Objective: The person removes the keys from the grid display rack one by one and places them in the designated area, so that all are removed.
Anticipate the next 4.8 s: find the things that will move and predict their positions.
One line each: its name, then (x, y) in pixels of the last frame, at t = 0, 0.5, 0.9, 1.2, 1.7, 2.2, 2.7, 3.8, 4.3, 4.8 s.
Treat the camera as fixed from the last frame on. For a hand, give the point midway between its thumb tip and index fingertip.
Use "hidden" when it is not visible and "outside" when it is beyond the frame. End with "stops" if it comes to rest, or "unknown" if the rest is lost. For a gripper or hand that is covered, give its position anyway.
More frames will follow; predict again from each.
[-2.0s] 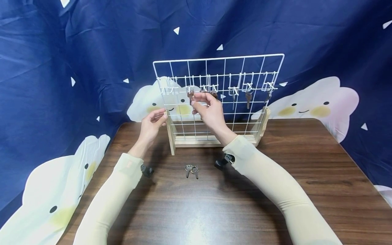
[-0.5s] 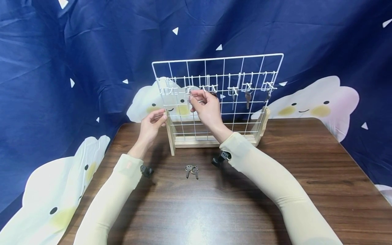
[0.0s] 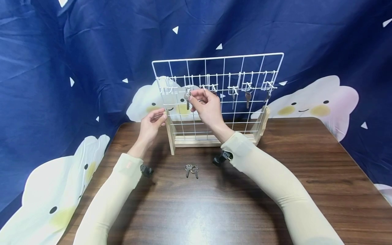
small silver key with ring: (187, 100) (187, 103) (186, 104) (187, 111) (193, 125) (195, 135) (198, 145) (200, 163) (200, 167) (201, 169)
right hand: (194, 96) (194, 99) (193, 100) (194, 106) (198, 122) (201, 133) (203, 140) (206, 159) (206, 164) (207, 166)

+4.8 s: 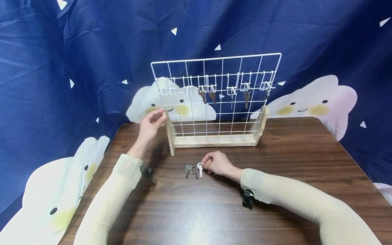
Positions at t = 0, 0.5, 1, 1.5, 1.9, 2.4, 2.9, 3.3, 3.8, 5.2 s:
right hand: (206, 166) (207, 166) (207, 163) (205, 154) (203, 146) (203, 134) (203, 116) (205, 106) (209, 100) (205, 95)

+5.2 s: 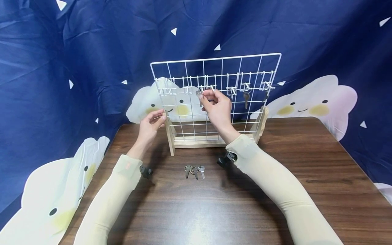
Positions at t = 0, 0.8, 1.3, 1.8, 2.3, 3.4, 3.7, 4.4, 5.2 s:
round-headed silver key with ring: (200, 95) (199, 100) (200, 101) (199, 103) (200, 113) (204, 139) (205, 145) (207, 157) (208, 166)
right hand: (205, 95) (204, 97) (206, 99) (206, 101) (206, 109) (209, 136) (209, 143) (212, 154) (213, 163)

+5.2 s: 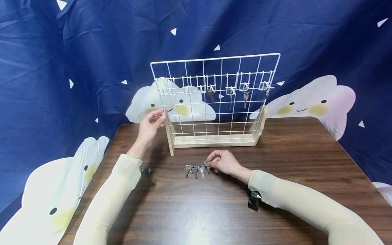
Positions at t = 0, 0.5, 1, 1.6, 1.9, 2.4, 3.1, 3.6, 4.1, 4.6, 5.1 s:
right hand: (212, 163) (213, 166) (214, 166) (214, 164) (213, 159) (212, 151) (213, 136) (213, 122) (213, 112) (213, 108) (213, 107)

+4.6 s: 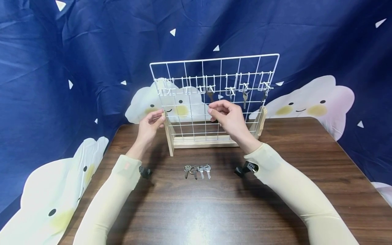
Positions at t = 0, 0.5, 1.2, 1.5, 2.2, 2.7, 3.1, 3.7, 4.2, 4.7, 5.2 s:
metal key with ring: (211, 95) (211, 95) (211, 95) (211, 95) (208, 94) (206, 95) (205, 97) (206, 100) (206, 101) (207, 105) (208, 114)
right hand: (213, 109) (213, 107) (215, 102) (215, 100) (215, 95) (213, 94) (213, 95) (213, 97) (214, 97) (214, 103) (216, 112)

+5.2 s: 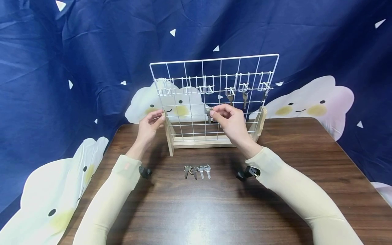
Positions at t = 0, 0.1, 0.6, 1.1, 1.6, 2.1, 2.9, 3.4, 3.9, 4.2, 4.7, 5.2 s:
metal key with ring: (208, 114) (209, 116) (212, 124) (212, 133) (212, 142) (212, 150) (213, 162) (213, 169) stops
right hand: (216, 112) (216, 113) (217, 122) (218, 131) (218, 140) (219, 148) (219, 160) (219, 165) (219, 165) (219, 166) (221, 162) (222, 153)

